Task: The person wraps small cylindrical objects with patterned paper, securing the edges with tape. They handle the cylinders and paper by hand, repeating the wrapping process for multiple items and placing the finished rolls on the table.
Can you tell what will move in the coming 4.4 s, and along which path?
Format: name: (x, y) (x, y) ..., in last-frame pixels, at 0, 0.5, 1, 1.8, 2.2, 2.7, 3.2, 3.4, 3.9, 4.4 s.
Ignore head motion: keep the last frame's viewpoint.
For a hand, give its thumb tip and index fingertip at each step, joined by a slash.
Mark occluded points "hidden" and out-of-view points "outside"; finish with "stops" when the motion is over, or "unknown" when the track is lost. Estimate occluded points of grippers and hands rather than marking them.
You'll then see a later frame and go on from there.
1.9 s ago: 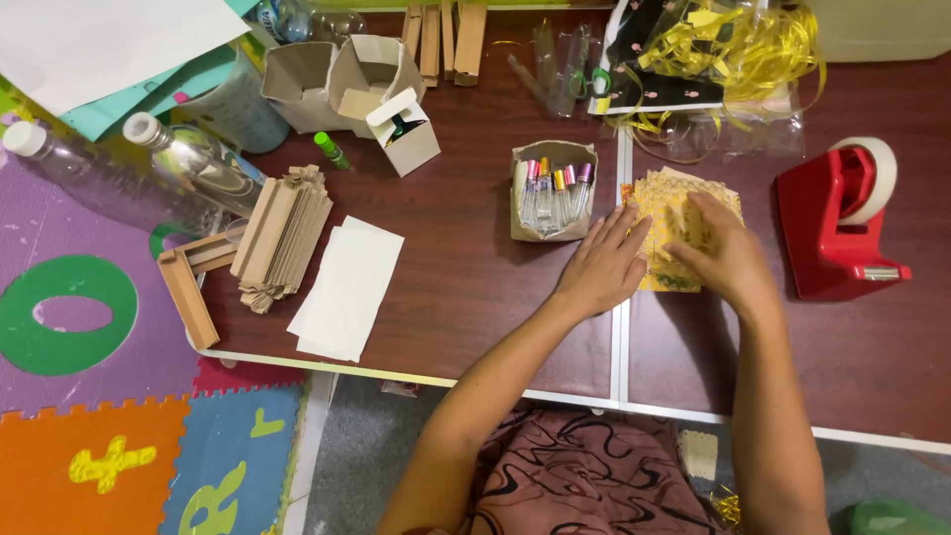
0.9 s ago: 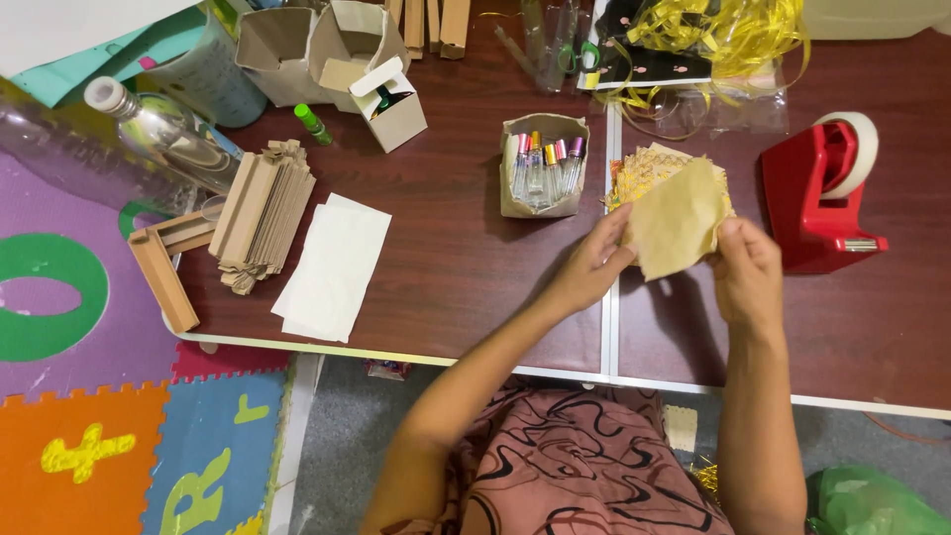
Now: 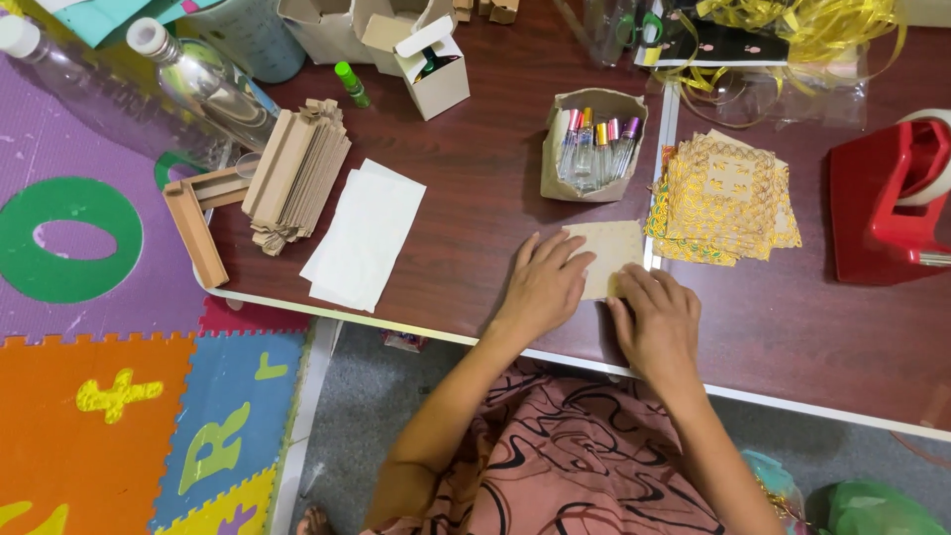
yellow patterned wrapping paper sheet: (606, 259) (601, 256) (601, 261) (598, 265) (618, 276) (644, 288) (646, 284) stops
small glass vial with gold cap: (584, 137) (584, 137) (584, 137) (586, 129) (721, 156) (671, 299) (636, 308) (641, 312) (638, 316) (640, 321)
left hand: (581, 274)/(592, 259) (591, 302)/(589, 270) (590, 305)/(584, 270) (596, 305)/(593, 271) (599, 316)/(599, 283) (627, 330)/(634, 299) (604, 321)/(621, 293) (611, 324)/(630, 299) (615, 329)/(623, 308) (624, 332)/(634, 316)
right hand: (609, 298)/(618, 278) (608, 287)/(618, 265) (664, 241)/(674, 223) (581, 154)/(597, 123) (723, 175)/(739, 132) (669, 318)/(674, 293) (652, 322)/(641, 301) (654, 327)/(647, 305) (650, 330)/(646, 311) (651, 333)/(649, 326)

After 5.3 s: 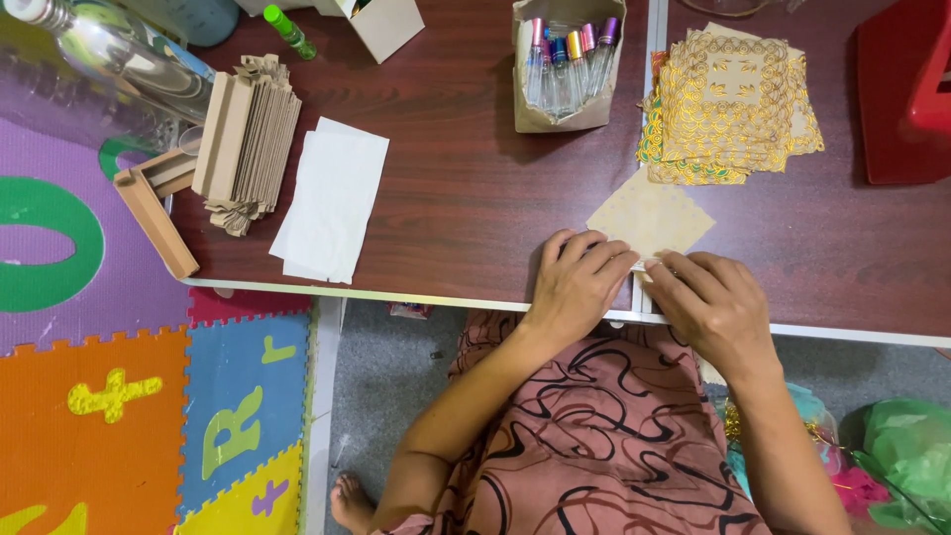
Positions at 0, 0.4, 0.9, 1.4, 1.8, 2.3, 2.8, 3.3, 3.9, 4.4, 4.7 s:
left hand: (625, 265)/(631, 261) (623, 264)/(630, 262) (623, 263)/(631, 261) (634, 279)/(645, 267) (628, 254)/(642, 257) (637, 257)/(639, 243) (610, 259)/(629, 228) (644, 249)/(644, 249) (641, 261)/(643, 257) (615, 217)/(631, 208) (636, 251)/(642, 240)
right hand: (654, 274)/(649, 271) (658, 277)/(653, 277) (652, 268)/(650, 268) (655, 266)/(650, 258) (663, 244)/(657, 237) (649, 267)/(654, 249) (650, 258)/(656, 241) (665, 267)/(677, 232) (650, 264)/(656, 248) (650, 258)/(655, 245) (652, 254)/(654, 238)

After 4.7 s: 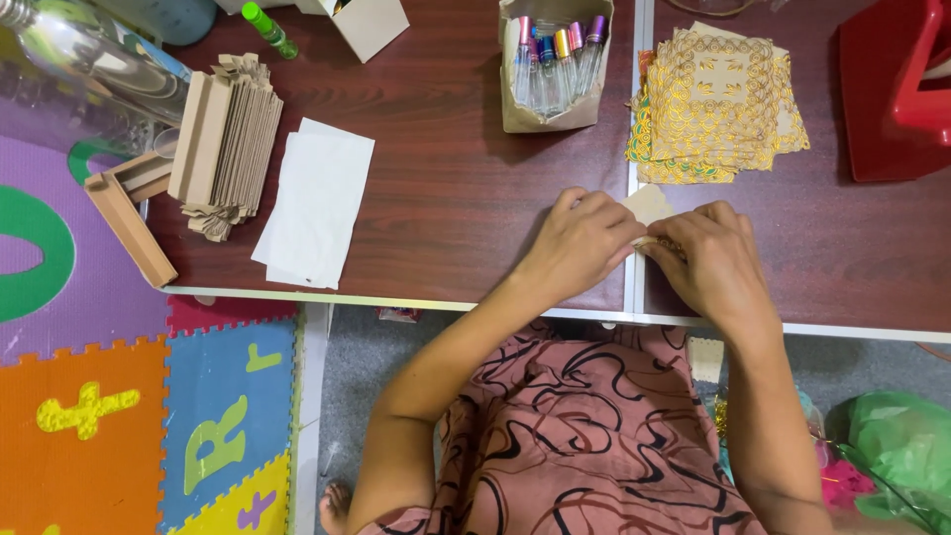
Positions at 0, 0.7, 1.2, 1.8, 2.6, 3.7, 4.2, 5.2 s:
left hand: (631, 248)/(637, 237) (634, 232)/(637, 221) (634, 229)/(640, 218) (639, 208)/(639, 202) (646, 222)/(643, 196) (637, 221)/(644, 207) (639, 222)/(653, 194) (640, 237)/(649, 226)
right hand: (647, 251)/(649, 235) (655, 243)/(658, 228) (657, 224)/(658, 212) (655, 222)/(660, 205) (655, 223)/(656, 209) (655, 225)/(656, 209) (654, 228)/(656, 215) (655, 249)/(670, 211)

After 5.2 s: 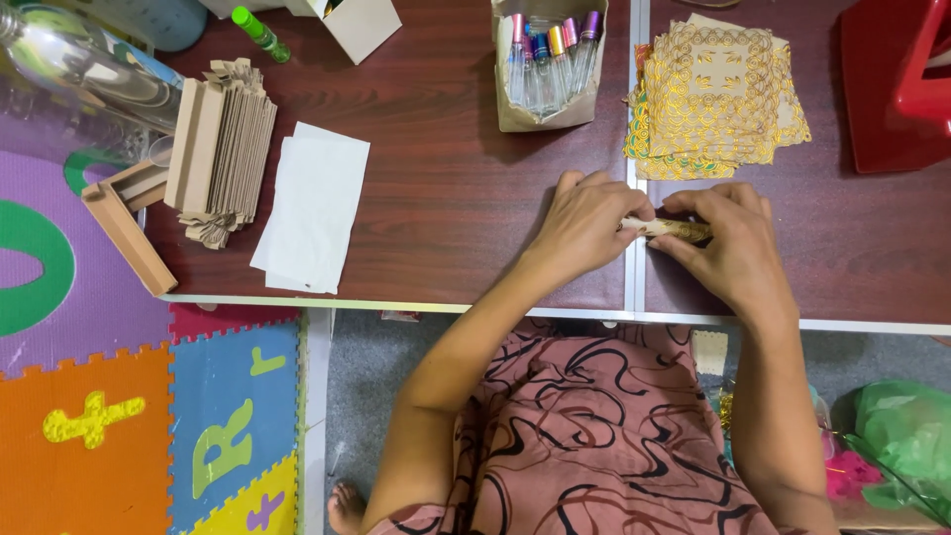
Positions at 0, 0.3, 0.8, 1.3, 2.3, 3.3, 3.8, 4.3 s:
yellow patterned wrapping paper sheet: (657, 227) (652, 229) (636, 227) (637, 232) (643, 230) (639, 235) (646, 237) (653, 232)
left hand: (639, 234)/(648, 223) (633, 235)/(653, 195) (633, 239)/(644, 192) (575, 211)/(595, 169) (636, 241)/(640, 224) stops
right hand: (655, 246)/(669, 208) (686, 257)/(705, 200) (643, 244)/(645, 221) (649, 243)/(651, 230) (641, 245)/(652, 223) (655, 237)/(660, 231) (682, 224)/(685, 230) (922, 269)/(916, 267)

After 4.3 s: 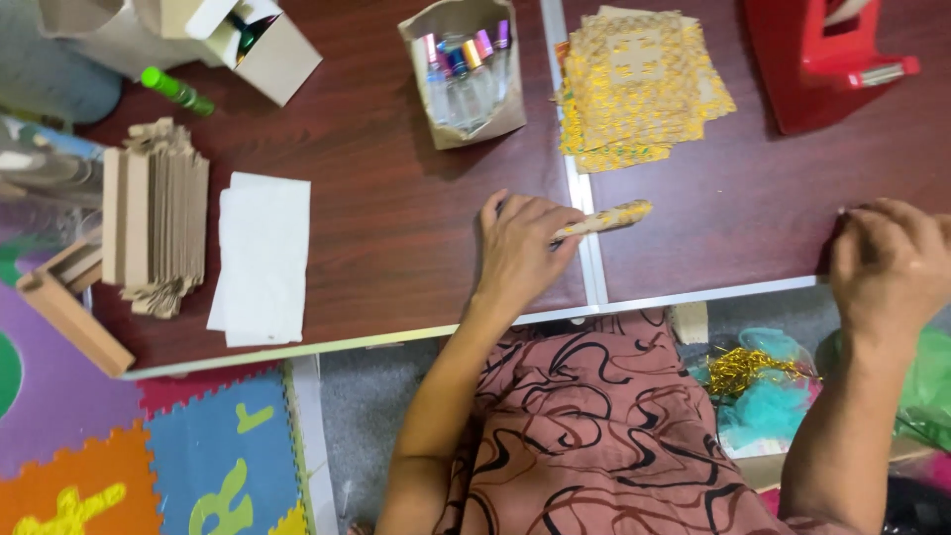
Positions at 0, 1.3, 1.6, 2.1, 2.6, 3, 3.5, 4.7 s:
piece of clear tape: hidden hidden hidden hidden (896, 63) (882, 81) (886, 85) (588, 219)
right hand: (858, 211)/(852, 211) (922, 248)/(912, 236) (949, 105)/outside (881, 51)/(881, 57) (910, 60)/(913, 64) (877, 95)/(887, 91) (878, 88)/(889, 97) (599, 222)/(598, 217)

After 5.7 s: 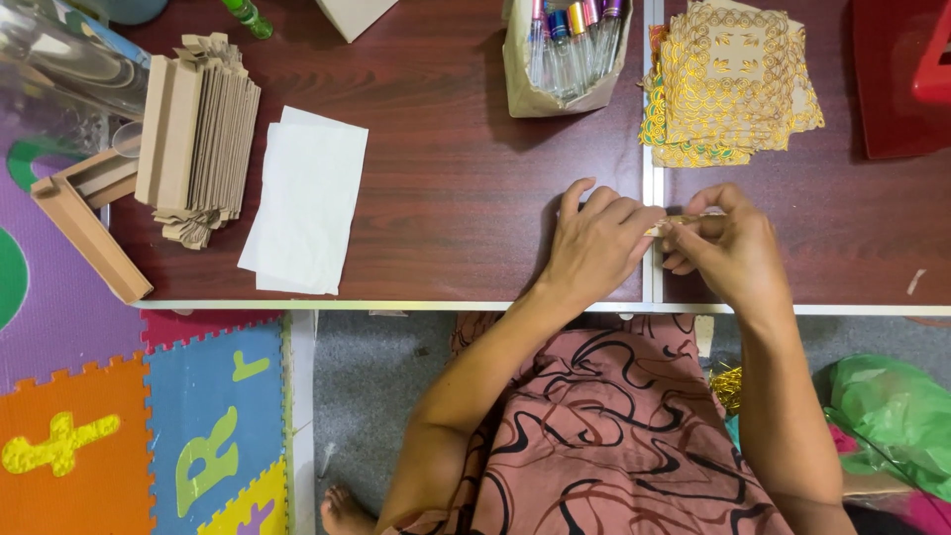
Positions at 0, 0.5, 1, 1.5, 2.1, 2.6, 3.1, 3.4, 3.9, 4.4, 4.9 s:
yellow patterned wrapping paper sheet: (666, 226) (669, 223) (671, 225) (673, 222) (677, 217) (683, 217) (672, 219) stops
right hand: (667, 226)/(690, 217) (668, 226)/(696, 224) (669, 234)/(697, 237) (669, 232)/(700, 237) (672, 224)/(700, 228) (681, 232)/(679, 242) (678, 236)/(685, 214) (673, 234)/(679, 212) (668, 224)/(680, 216) (667, 224)/(682, 227) (682, 211)/(683, 224)

